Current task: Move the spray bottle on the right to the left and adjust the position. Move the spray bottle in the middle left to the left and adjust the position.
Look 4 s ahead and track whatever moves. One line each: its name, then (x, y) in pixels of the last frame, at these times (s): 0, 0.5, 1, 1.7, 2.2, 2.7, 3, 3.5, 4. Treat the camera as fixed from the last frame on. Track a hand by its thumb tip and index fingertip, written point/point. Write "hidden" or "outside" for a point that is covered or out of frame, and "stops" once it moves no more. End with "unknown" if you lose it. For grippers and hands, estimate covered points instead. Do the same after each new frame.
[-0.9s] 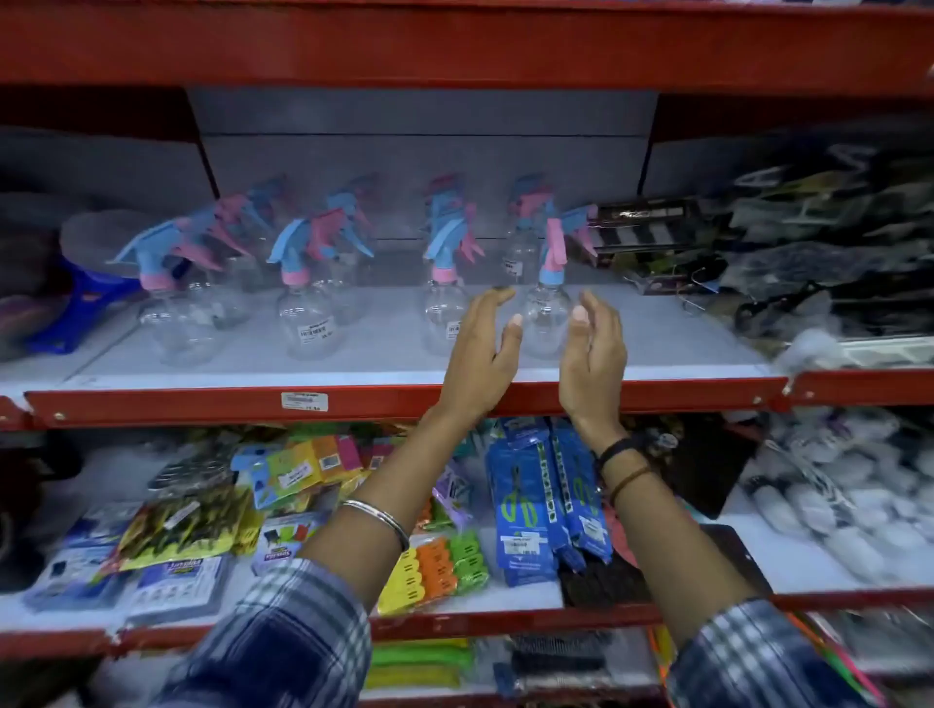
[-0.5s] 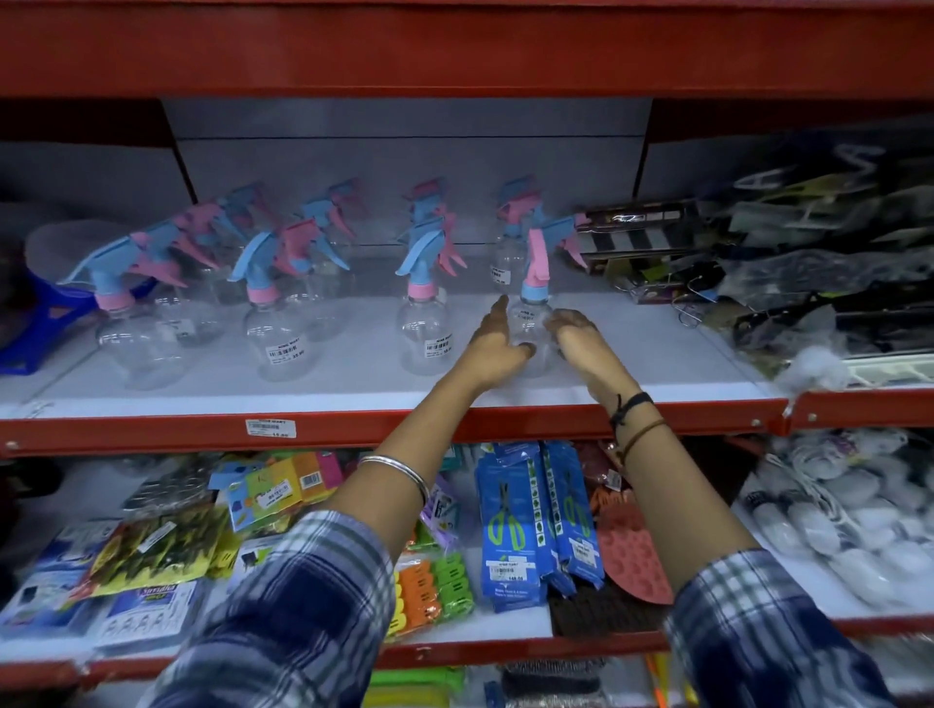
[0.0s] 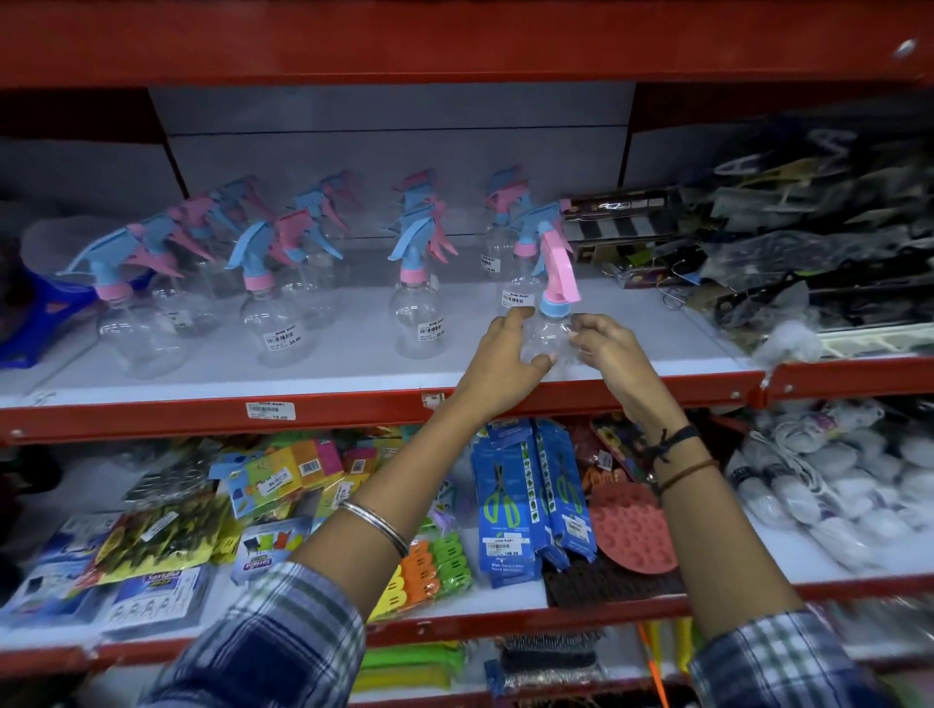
clear spray bottle with blue head: (416, 295) (416, 295) (414, 287) (415, 322) stops
clear spray bottle with blue head: (267, 301) (267, 301) (267, 301) (267, 301) (267, 301) (264, 306) (255, 328) stops
left hand: (552, 351)/(532, 305) (456, 322)/(440, 302) (424, 331)/(398, 285) (417, 366)/(392, 313) (254, 333)/(216, 299) (262, 350)/(250, 297) (249, 373)/(241, 318) (52, 323)/(34, 300) (116, 348)/(109, 299)
right hand: (571, 332)/(563, 320) (580, 329)/(581, 320) (411, 299)/(434, 292) (414, 336)/(445, 318) (269, 321)/(281, 309) (261, 321)/(294, 312) (250, 348)/(285, 331) (122, 348)/(130, 336) (114, 310)/(138, 311)

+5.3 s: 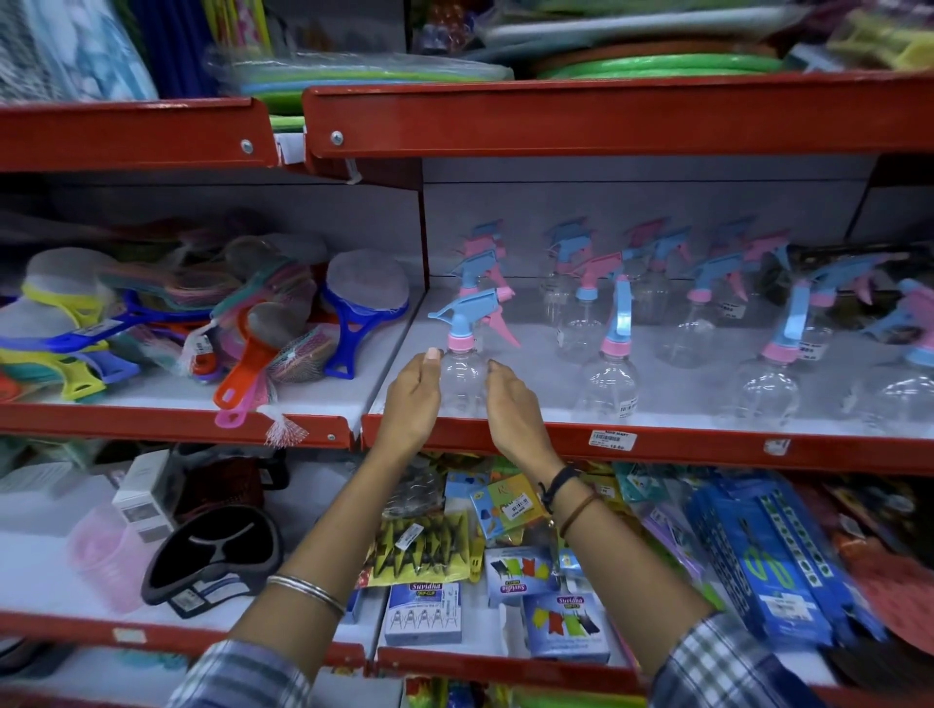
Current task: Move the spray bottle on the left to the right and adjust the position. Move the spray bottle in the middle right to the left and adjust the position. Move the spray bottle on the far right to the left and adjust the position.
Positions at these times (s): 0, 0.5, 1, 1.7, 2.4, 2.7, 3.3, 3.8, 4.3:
clear spray bottle with pink head: (908, 374) (908, 374) (908, 374) (908, 374) (908, 374) (908, 374) (908, 374) (908, 374) (933, 373)
left hand: (432, 347)/(452, 352) (609, 404)/(601, 374) (604, 339)/(602, 350) (598, 355)/(602, 354) (772, 395)/(768, 381) (767, 364)/(749, 354) (761, 354)/(747, 358) (933, 402)/(910, 385) outside/(912, 357)
right hand: (493, 368)/(472, 379) (679, 354)/(656, 346) (658, 366)/(621, 361) (662, 376)/(628, 364) (831, 361)/(790, 355) (826, 367)/(787, 376) (827, 374)/(782, 393) outside outside

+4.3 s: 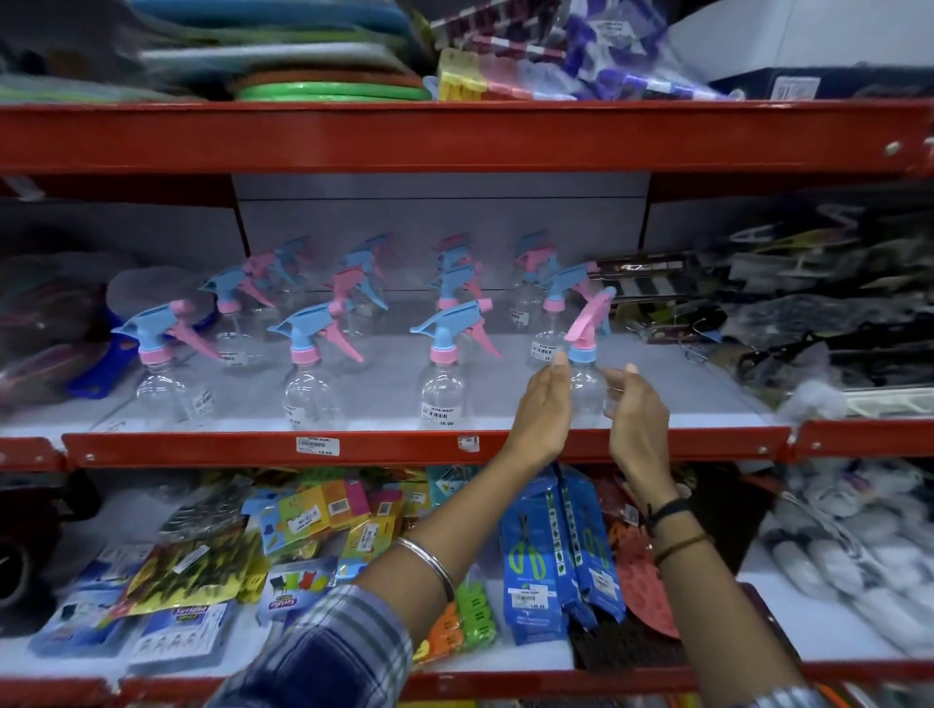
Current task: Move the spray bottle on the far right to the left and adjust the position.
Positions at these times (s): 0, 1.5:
left hand: (564, 352)/(566, 355) (417, 369)/(435, 367)
right hand: (634, 363)/(592, 376) (482, 379)/(468, 376)

